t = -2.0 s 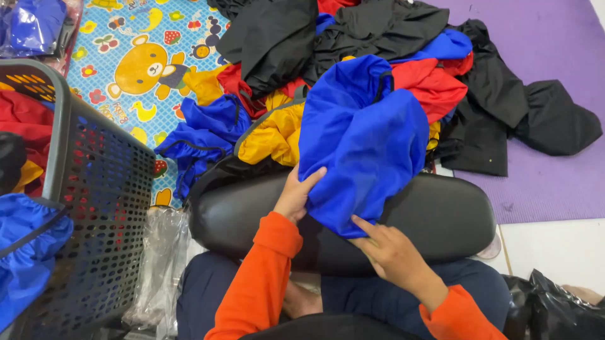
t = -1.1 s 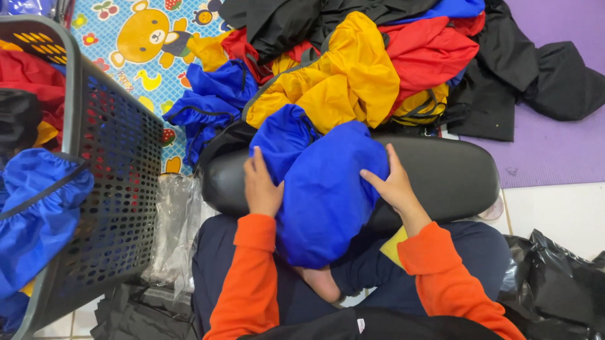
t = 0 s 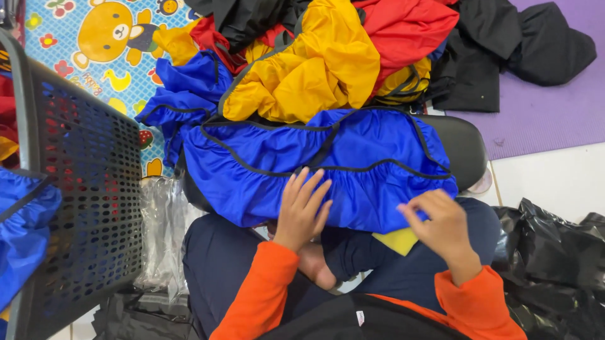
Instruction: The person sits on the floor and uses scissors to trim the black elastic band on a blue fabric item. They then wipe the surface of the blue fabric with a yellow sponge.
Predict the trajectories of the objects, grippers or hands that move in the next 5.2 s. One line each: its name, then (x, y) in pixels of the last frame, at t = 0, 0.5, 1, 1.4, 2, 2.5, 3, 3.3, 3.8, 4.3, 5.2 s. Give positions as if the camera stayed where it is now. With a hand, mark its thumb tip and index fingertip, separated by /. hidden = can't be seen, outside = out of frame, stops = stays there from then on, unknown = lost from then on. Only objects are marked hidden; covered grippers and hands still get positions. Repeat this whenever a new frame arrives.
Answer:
blue fabric cover with black elastic trim: (320, 170) (321, 170) (309, 171) (302, 173) (307, 171) (305, 170) (308, 169) (311, 174) (313, 176) (312, 172) (313, 169)
left hand: (329, 199)/(331, 180) (330, 194)/(335, 193) (324, 262)/(308, 220) (312, 253)/(301, 228) (312, 201)/(310, 199) (320, 212)/(323, 205) (328, 223)/(339, 230) (324, 200)/(328, 207) (335, 211)/(335, 214) (329, 205)/(329, 202) (321, 206)/(324, 209)
right hand: (405, 205)/(410, 210) (388, 204)/(388, 193) (375, 204)/(380, 208) (381, 214)/(389, 219) (416, 189)/(415, 184) (332, 216)/(336, 198) (337, 197)/(344, 214) (332, 215)/(336, 224) (338, 208)/(344, 184) (338, 211)/(351, 204) (339, 200)/(337, 209)

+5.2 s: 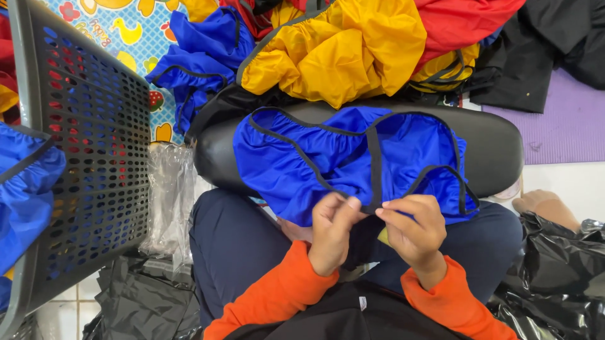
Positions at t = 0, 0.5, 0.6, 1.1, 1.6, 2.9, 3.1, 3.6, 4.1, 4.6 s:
blue fabric cover with black elastic trim: (352, 162) (348, 161) (348, 158) (353, 157) (359, 162) (385, 155) (383, 153) (372, 154) (378, 160) (380, 159)
left hand: (354, 202)/(356, 205) (322, 184)/(317, 182) (316, 184)/(313, 181) (338, 202)/(325, 181) (354, 216)/(345, 190) (343, 183)/(340, 185) (337, 192)/(332, 177) (306, 191)/(335, 177) (350, 218)/(373, 213) (381, 214)/(395, 222)
right hand: (380, 203)/(376, 212) (395, 201)/(390, 205) (401, 199)/(390, 205) (411, 207)/(417, 218) (402, 207)/(384, 204) (415, 202)/(409, 181) (429, 192)/(421, 175) (449, 185)/(436, 168) (414, 211)/(392, 200) (409, 200)/(398, 196)

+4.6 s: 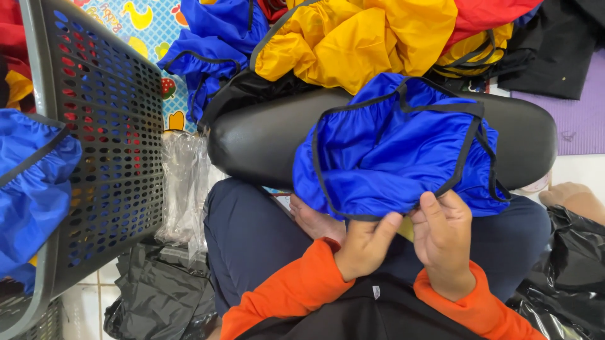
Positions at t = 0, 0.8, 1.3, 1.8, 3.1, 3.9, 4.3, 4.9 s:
blue fabric cover with black elastic trim: (399, 151) (403, 142) (401, 144) (404, 148) (414, 148) (415, 154) (414, 152) (416, 159)
left hand: (400, 209)/(414, 218) (346, 184)/(346, 176) (341, 191)/(345, 193) (361, 202)/(364, 201) (350, 193)/(343, 168) (372, 207)/(359, 180) (380, 202)/(362, 195) (345, 175)/(345, 162)
right hand: (430, 195)/(418, 190) (465, 191)/(450, 175) (471, 183)/(450, 173) (418, 203)/(405, 191) (470, 194)/(463, 174) (409, 219)/(400, 188) (397, 213)/(418, 173) (397, 232)/(420, 192)

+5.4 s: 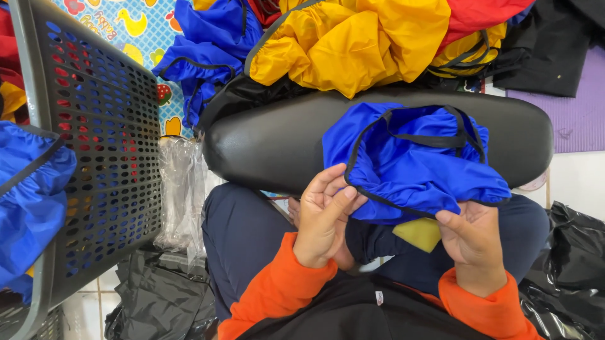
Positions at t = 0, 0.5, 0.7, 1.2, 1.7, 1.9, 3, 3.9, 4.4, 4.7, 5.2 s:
blue fabric cover with black elastic trim: (414, 162) (410, 169) (409, 169) (401, 184) (386, 212) (396, 207) (395, 210) (374, 205) (363, 185) (357, 189) (376, 197)
left hand: (348, 194)/(342, 166) (348, 187)/(355, 168) (355, 197)/(346, 175) (337, 188)/(336, 189) (329, 166)/(330, 181) (370, 212)/(341, 169) (373, 198)/(387, 198) (364, 227)/(374, 233) (302, 160)/(292, 135) (398, 204)/(399, 168) (350, 183)/(349, 192)
right hand: (443, 219)/(455, 180) (410, 243)/(416, 222) (450, 243)/(441, 244) (383, 148)/(378, 150) (411, 189)/(404, 210) (396, 210)/(395, 209) (397, 167)/(392, 158) (385, 192)/(383, 157) (418, 174)/(418, 180) (408, 203)/(407, 205) (442, 185)/(434, 179)

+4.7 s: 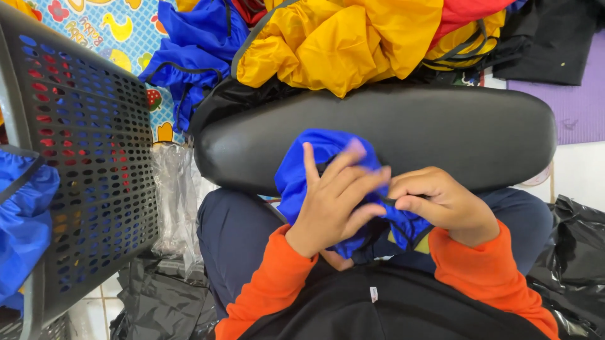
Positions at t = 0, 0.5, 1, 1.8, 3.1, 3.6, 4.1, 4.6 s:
blue fabric cover with black elastic trim: (345, 194) (365, 202) (347, 194) (360, 179) (348, 174) (349, 181) (354, 188) (348, 182)
left hand: (387, 209)/(387, 171) (335, 191)/(334, 200) (265, 158)/(280, 156) (314, 165)/(319, 157) (317, 156)/(322, 168) (305, 163)/(314, 172) (325, 186)/(334, 190) (331, 150)/(314, 157)
right hand: (398, 206)/(398, 208) (435, 186)/(425, 180) (392, 183)/(387, 170) (561, 237)/(560, 224) (396, 212)/(396, 209) (394, 212)/(400, 218) (377, 214)/(383, 221) (379, 211)/(386, 213)

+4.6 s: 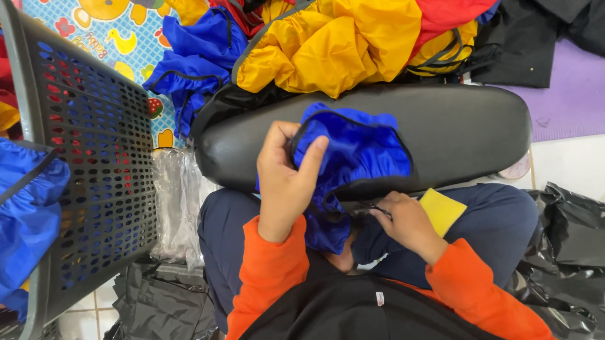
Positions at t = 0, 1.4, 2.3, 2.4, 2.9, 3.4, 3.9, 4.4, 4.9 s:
blue fabric cover with black elastic trim: (342, 170) (354, 193) (337, 184) (334, 182) (351, 199) (356, 204) (388, 141) (384, 146) (377, 155)
black-handled scissors: (376, 209) (457, 162) (443, 162) (455, 189) (457, 195) (460, 172) (519, 119) (519, 127) (417, 186)
left hand: (325, 142)/(310, 149) (307, 162)/(312, 157) (359, 181)/(365, 161) (351, 178)/(352, 157) (339, 199)/(348, 206) (341, 199)/(351, 195) (317, 153)/(306, 122) (327, 175)/(325, 168) (349, 181)/(355, 179)
right hand: (373, 212)/(380, 214) (440, 172)/(443, 188) (394, 175)/(415, 151) (390, 203)/(433, 172) (436, 213)/(429, 209) (449, 188)/(432, 194) (536, 93)/(519, 97) (531, 103)/(525, 110) (377, 193)/(389, 178)

